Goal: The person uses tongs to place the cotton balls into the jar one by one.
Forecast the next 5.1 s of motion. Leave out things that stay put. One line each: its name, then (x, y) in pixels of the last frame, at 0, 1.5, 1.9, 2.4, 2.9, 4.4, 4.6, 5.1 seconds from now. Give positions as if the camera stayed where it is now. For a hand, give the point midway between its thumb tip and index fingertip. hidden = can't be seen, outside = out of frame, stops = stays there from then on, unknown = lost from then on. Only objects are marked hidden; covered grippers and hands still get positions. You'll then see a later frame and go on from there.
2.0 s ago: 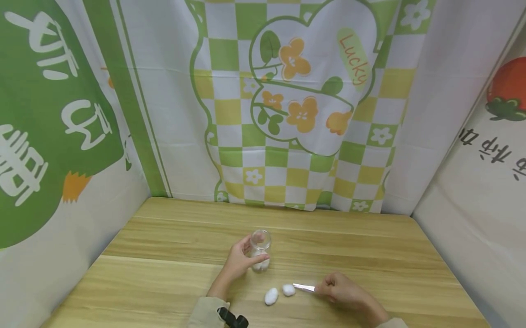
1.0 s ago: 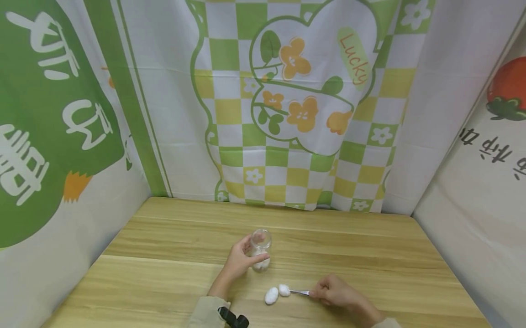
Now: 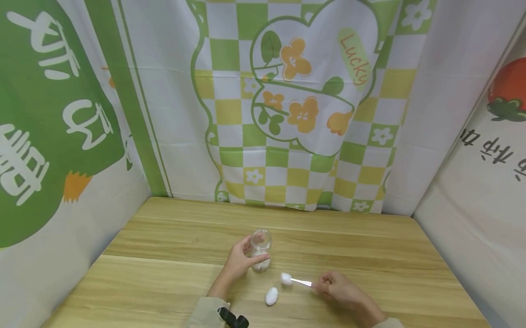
metal tweezers: (311, 284) (310, 267) (308, 262) (304, 256) (301, 250) (288, 244) stops
white cotton ball: (286, 279) (284, 259) (283, 254) (280, 247) (277, 241) (264, 235) (264, 235) hidden
right hand: (309, 285) (308, 269) (306, 264) (301, 258) (299, 253) (286, 247) stops

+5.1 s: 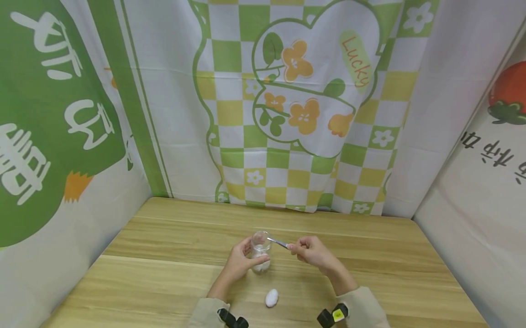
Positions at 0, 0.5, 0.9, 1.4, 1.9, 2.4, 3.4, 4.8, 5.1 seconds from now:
metal tweezers: (286, 246) (288, 248) (291, 250) (292, 256) (294, 263) (295, 268) (296, 287) (293, 299) (294, 296)
right hand: (284, 249) (285, 251) (288, 254) (289, 260) (291, 264) (293, 270) (294, 287) (293, 298) (293, 294)

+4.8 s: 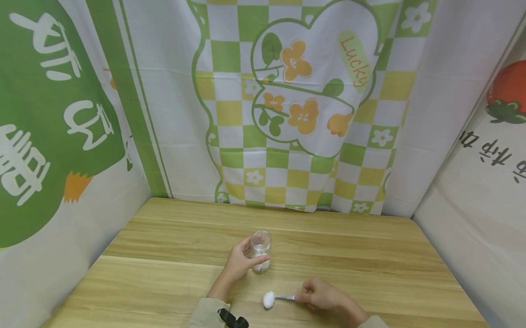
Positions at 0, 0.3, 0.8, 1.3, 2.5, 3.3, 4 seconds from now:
metal tweezers: (293, 298) (293, 295) (293, 297) (288, 302) (293, 290) (297, 281) (299, 270)
white cotton ball: (269, 300) (267, 301) (267, 301) (266, 301) (269, 287) (273, 276) (275, 263)
right hand: (293, 297) (292, 293) (295, 296) (289, 300) (291, 289) (297, 283) (299, 272)

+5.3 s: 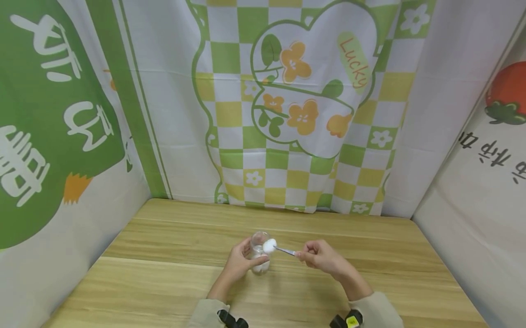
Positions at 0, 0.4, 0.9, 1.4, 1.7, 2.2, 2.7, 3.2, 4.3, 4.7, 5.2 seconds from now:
metal tweezers: (294, 253) (291, 249) (288, 245) (284, 246) (284, 246) (284, 246) (288, 245) (291, 250) (298, 260) (299, 261) (302, 261)
white cotton ball: (270, 246) (267, 241) (264, 237) (261, 238) (261, 238) hidden hidden hidden hidden hidden hidden
right hand: (293, 255) (289, 252) (285, 248) (282, 249) (281, 249) (280, 249) (284, 248) (286, 253) (288, 261) stops

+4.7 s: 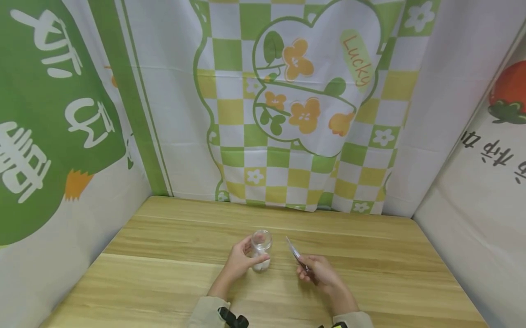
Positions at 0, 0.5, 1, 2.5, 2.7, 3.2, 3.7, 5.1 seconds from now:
metal tweezers: (300, 260) (303, 259) (304, 260) (302, 266) (301, 267) (301, 268) stops

